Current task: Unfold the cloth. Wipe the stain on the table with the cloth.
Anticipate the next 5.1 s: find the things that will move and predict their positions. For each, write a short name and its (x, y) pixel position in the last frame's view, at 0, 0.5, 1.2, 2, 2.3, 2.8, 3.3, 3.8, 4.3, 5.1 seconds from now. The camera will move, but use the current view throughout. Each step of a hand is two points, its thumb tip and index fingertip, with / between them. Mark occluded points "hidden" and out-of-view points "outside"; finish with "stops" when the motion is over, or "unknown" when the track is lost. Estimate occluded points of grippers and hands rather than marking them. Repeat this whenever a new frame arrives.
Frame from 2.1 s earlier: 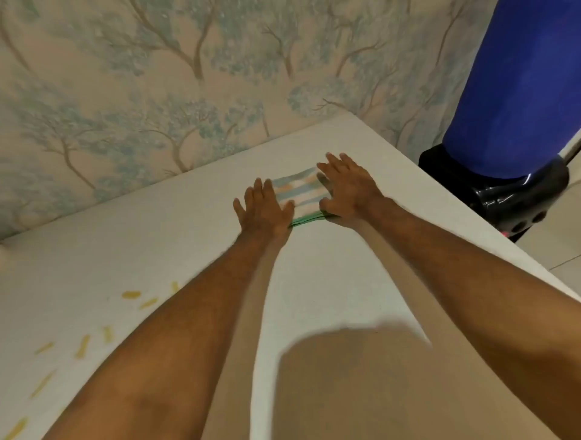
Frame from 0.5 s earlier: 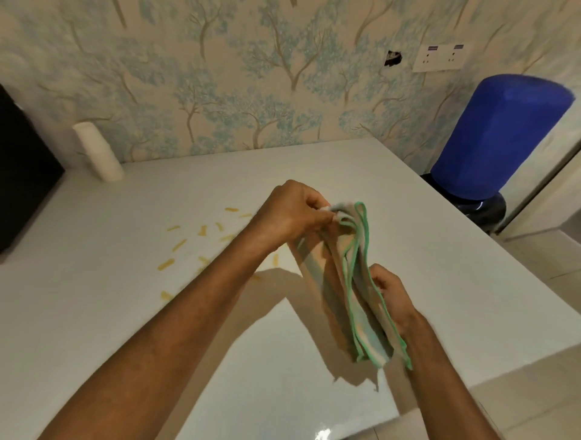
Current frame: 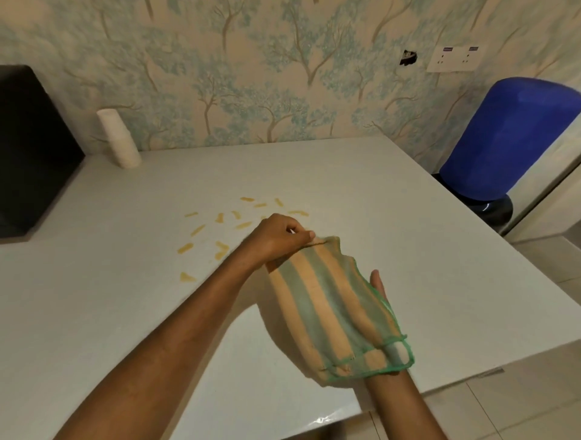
striped cloth with green trim: (336, 313) (339, 300) (340, 297) (323, 236) (313, 295) (290, 264) (257, 309) (218, 274) (232, 286) (276, 288)
left hand: (313, 233)/(306, 244) (227, 279)/(225, 271) (197, 290)/(174, 269) (198, 287)/(175, 268) (189, 283)/(162, 264) (171, 282)/(148, 266) (168, 280)/(148, 266) (160, 271)/(147, 264) (172, 281)/(148, 265) (174, 278)/(152, 264)

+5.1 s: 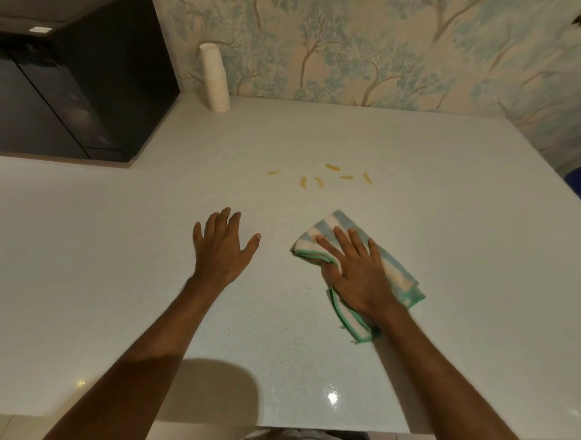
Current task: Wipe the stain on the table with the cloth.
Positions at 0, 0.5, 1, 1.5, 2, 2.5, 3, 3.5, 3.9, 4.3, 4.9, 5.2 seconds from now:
striped cloth with green trim: (358, 274) (416, 218) (327, 179) (335, 192) (383, 232) (395, 298) (413, 205) (352, 163) (292, 192) (419, 239) (297, 271) (346, 311)
left hand: (255, 236)/(235, 216) (275, 226)/(254, 206) (275, 226)/(255, 206) (273, 226)/(254, 211) (275, 225)/(255, 209) (273, 228)/(254, 209) (275, 226)/(256, 209) (273, 226)/(254, 210) (273, 225)/(254, 209) (274, 226)/(255, 210) (249, 203)/(249, 202) (268, 233)/(255, 212)
right hand: (329, 262)/(322, 238) (390, 199)/(396, 185) (303, 165)/(309, 153) (320, 183)/(318, 167) (357, 215)/(365, 196) (369, 276)/(367, 248) (390, 185)/(399, 174) (325, 150)/(334, 142) (271, 187)/(267, 173) (392, 223)/(398, 207) (264, 268)/(260, 241) (317, 313)/(302, 287)

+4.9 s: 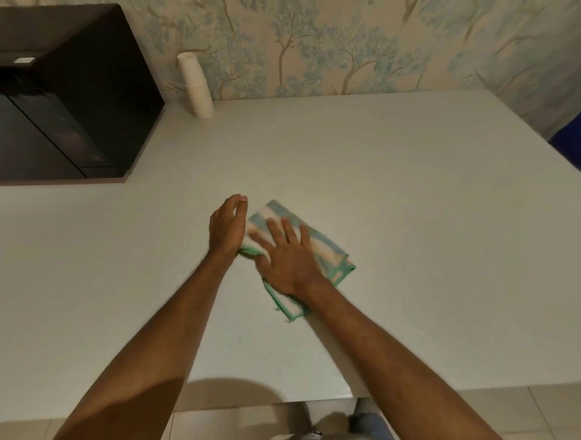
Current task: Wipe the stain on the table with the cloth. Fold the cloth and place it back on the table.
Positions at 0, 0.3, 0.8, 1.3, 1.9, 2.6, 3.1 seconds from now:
striped cloth with green trim: (296, 259) (345, 289) (358, 275) (367, 276) (406, 232) (488, 143) (471, 141)
left hand: (242, 200)/(243, 199) (265, 226)/(250, 208) (283, 229)/(278, 222) (328, 239)/(313, 235) (366, 198)/(361, 199) (452, 125)/(446, 130) (443, 127)/(434, 128)
right hand: (263, 259)/(257, 234) (319, 295)/(301, 272) (362, 267)/(365, 241) (397, 283)/(415, 277) (459, 228)/(455, 225) (527, 120)/(526, 120) (508, 121)/(503, 119)

